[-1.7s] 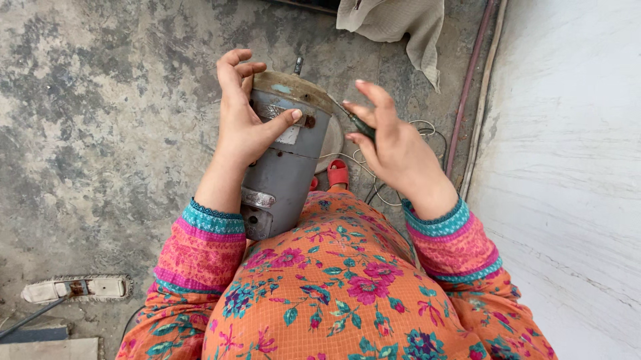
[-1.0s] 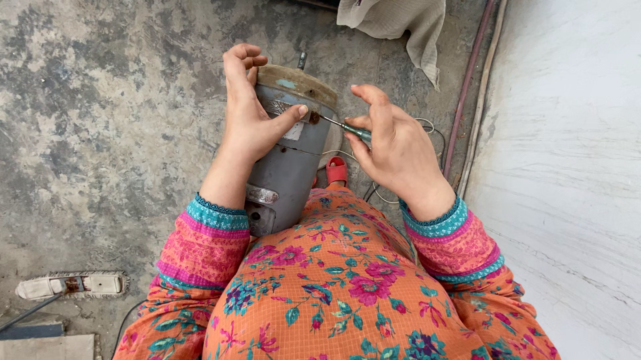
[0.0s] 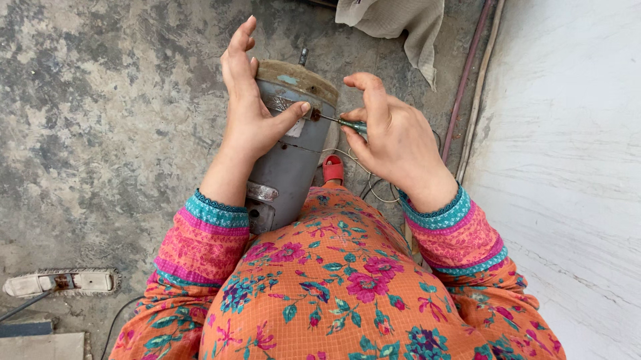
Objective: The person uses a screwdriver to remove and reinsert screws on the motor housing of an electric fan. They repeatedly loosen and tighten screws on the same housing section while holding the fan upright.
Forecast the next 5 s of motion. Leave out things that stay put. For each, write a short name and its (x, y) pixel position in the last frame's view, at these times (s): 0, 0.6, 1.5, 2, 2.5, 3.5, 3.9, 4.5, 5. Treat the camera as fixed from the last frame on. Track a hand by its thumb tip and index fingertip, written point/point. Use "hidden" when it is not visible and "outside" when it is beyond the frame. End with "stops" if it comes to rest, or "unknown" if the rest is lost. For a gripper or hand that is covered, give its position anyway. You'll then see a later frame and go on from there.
green-handled screwdriver: (349, 124) (347, 123) (341, 120) (339, 119) (335, 124) (350, 122) (342, 127) (344, 131) (336, 127)
right hand: (348, 128)/(353, 79) (346, 127)/(349, 77) (339, 122)/(340, 66) (342, 116)/(331, 63) (339, 115)/(345, 75) (341, 119)/(353, 75) (342, 128)/(335, 91) (339, 134)/(354, 86) (336, 117)/(347, 82)

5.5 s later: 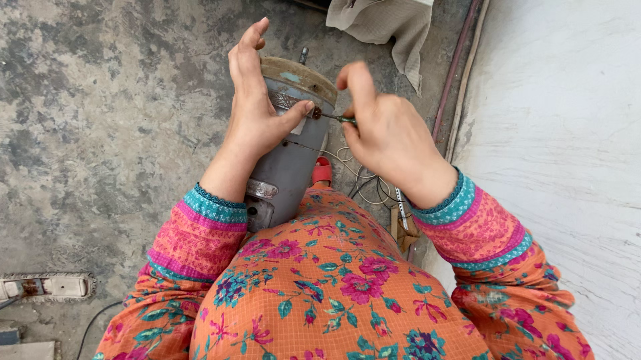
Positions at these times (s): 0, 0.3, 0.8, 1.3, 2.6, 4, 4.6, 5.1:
green-handled screwdriver: (347, 120) (337, 120) (346, 123) (346, 125) (344, 125) (342, 123) (336, 119) (356, 136)
right hand: (347, 123)/(347, 82) (341, 112)/(349, 76) (343, 125)/(345, 87) (349, 130)/(345, 94) (340, 128)/(347, 90) (342, 122)/(341, 75) (342, 117)/(352, 85) (342, 121)/(356, 99)

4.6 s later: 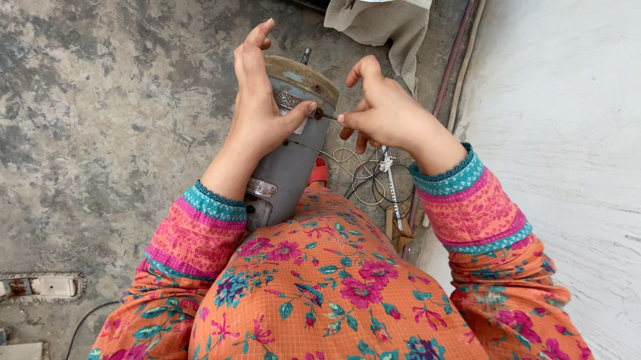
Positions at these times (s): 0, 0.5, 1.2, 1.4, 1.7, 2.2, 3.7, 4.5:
green-handled screwdriver: (338, 119) (357, 136) (367, 128) (362, 132) (360, 133) (358, 129) stops
right hand: (344, 117)/(354, 85) (344, 121)/(357, 100) (366, 133)/(389, 98) (362, 137)/(383, 104) (356, 137)/(378, 104) (354, 131)/(377, 98) (353, 129)/(375, 90) (347, 126)/(365, 88)

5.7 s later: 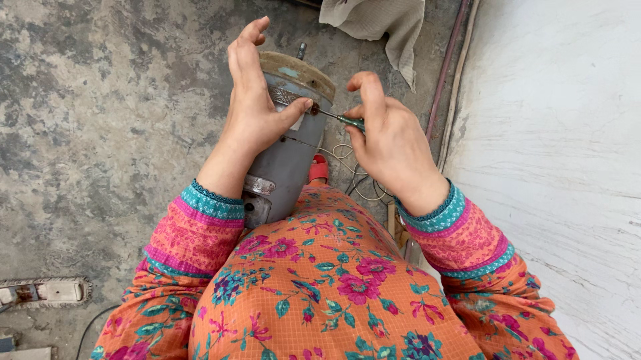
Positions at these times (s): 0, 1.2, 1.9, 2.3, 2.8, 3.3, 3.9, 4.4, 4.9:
green-handled screwdriver: (351, 121) (348, 117) (348, 116) (347, 121) (349, 117) (351, 120) (353, 120) (369, 110) (347, 111)
right hand: (352, 125)/(354, 86) (348, 122)/(346, 89) (351, 120)/(344, 87) (347, 126)/(349, 81) (342, 119)/(351, 78) (340, 121)/(352, 81) (349, 124)/(353, 91) (380, 108)/(392, 90) (322, 117)/(356, 75)

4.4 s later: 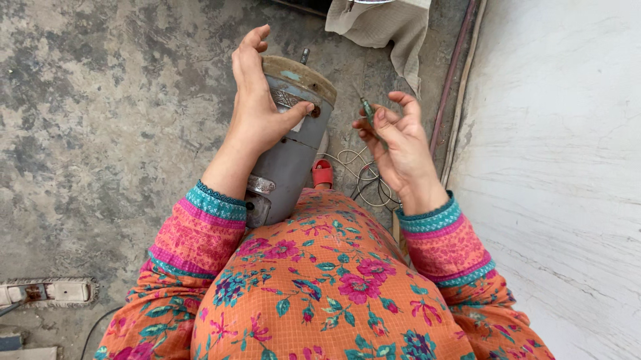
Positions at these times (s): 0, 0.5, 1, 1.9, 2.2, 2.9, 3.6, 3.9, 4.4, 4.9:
green-handled screwdriver: (369, 112) (347, 112) (341, 102) (369, 122) (330, 131) (308, 146) (304, 163) (303, 160) (300, 157) (296, 155)
small rusty screw: (316, 111) (316, 111) (315, 111) (322, 149) (286, 165) (223, 145) (249, 147) (246, 142) stops
left hand: (309, 106)/(264, 28) (309, 106)/(263, 28) (309, 106)/(263, 28) (306, 145)/(305, 110) (276, 159)/(277, 129) (231, 149)/(206, 116) (259, 145)/(225, 119) (254, 142)/(223, 119) stops
right hand: (379, 110)/(391, 93) (322, 119)/(356, 78) (320, 110)/(351, 80) (332, 146)/(358, 102) (295, 158)/(315, 109) (314, 159)/(325, 119) (309, 164)/(347, 120) (304, 158)/(334, 108) (298, 156)/(322, 105) (292, 153)/(312, 99)

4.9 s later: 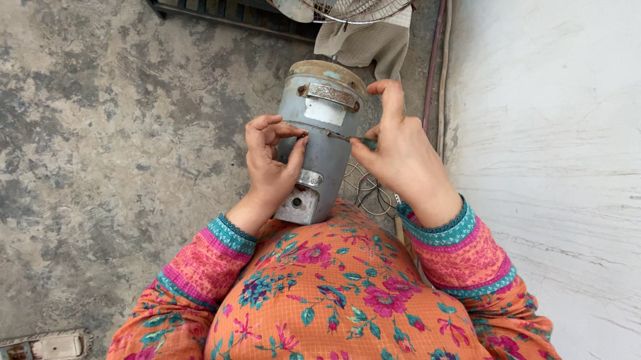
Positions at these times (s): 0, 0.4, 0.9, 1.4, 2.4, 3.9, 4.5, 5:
green-handled screwdriver: (359, 140) (359, 139) (351, 134) (356, 132) (357, 138) (337, 141) (386, 92) (387, 121)
small rusty screw: (306, 134) (305, 134) (294, 126) (276, 123) (295, 132) (303, 130) (307, 134) (307, 134)
left hand: (303, 139)/(278, 117) (302, 139)/(277, 116) (291, 132)/(261, 114) (272, 129)/(238, 118) (295, 136)/(273, 120) (300, 132)/(280, 115) (302, 138)/(282, 117) (304, 139)/(284, 117)
right hand: (353, 139)/(375, 85) (354, 139)/(376, 84) (349, 138)/(345, 90) (349, 133)/(348, 88) (358, 137)/(373, 96) (352, 142)/(310, 101) (378, 98)/(376, 90) (384, 133)/(387, 110)

